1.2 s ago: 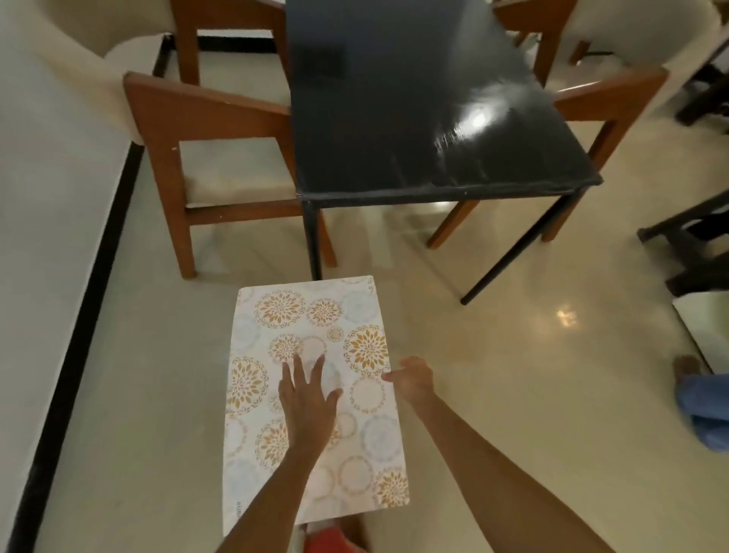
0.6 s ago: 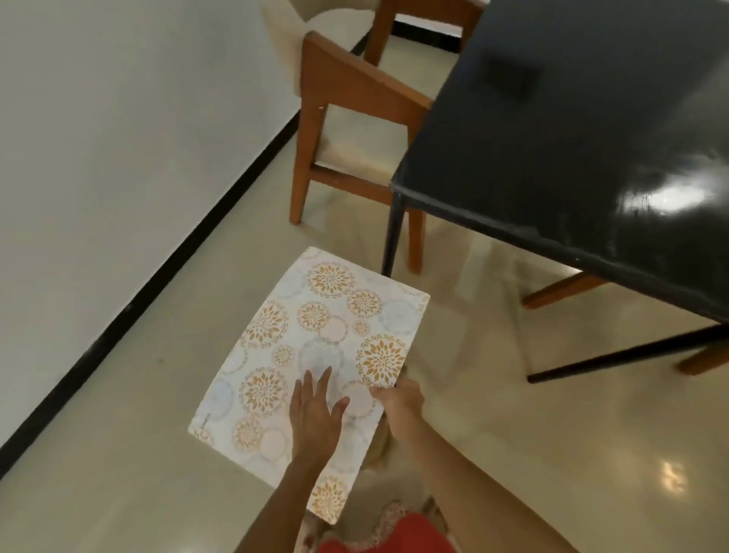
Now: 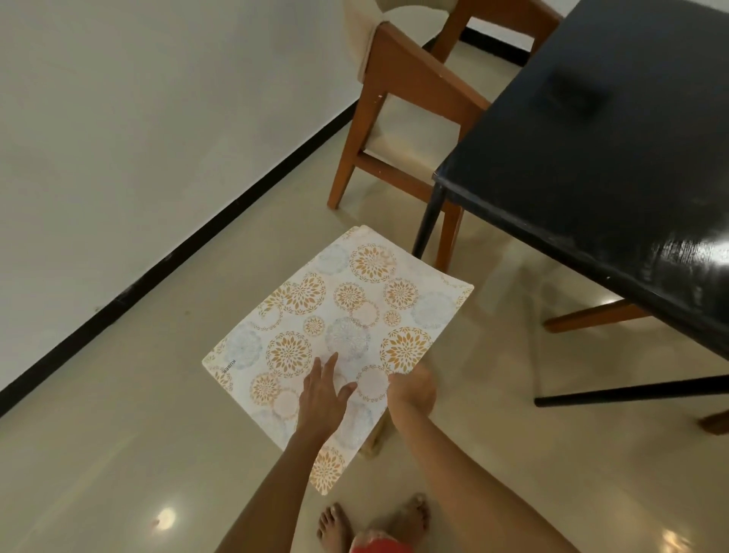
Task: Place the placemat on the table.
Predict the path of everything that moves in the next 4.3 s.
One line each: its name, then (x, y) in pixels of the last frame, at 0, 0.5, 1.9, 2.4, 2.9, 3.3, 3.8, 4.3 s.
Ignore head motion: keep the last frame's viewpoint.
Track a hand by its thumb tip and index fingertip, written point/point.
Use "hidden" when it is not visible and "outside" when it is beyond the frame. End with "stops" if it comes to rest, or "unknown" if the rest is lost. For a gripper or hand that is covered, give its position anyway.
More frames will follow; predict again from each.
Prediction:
white floral placemat: (344, 345) (354, 352) (621, 118) (596, 99) (587, 108) (581, 111) (578, 115) (574, 117)
left hand: (354, 378)/(333, 351) (325, 364)/(309, 342) (529, 119)/(506, 113) (530, 97)/(525, 102) (532, 97)/(527, 101) (529, 99)/(519, 103) stops
right hand: (396, 377)/(400, 372) (425, 374)/(426, 373) (728, 123)/outside (690, 82)/(691, 80) (672, 88)/(668, 96) (674, 97)/(669, 100) (670, 96)/(672, 104) (665, 96)/(669, 103)

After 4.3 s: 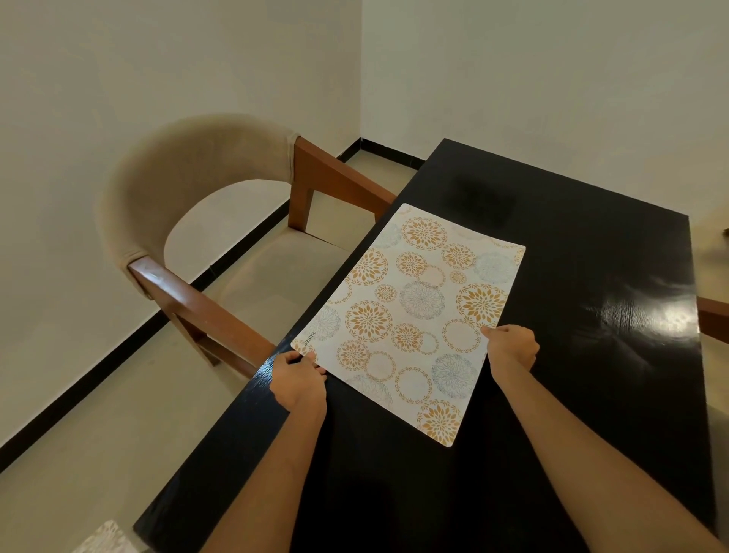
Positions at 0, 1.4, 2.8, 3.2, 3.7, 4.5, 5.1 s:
white floral placemat: (107, 540) (107, 540) outside outside outside (596, 468) (608, 394)
left hand: (307, 352)/(299, 350) outside outside outside outside (477, 475)/(469, 435) (487, 408)/(490, 394)
right hand: (483, 328)/(490, 333) (242, 466)/(244, 483) outside outside outside outside/(708, 536) (708, 498)/(696, 478)

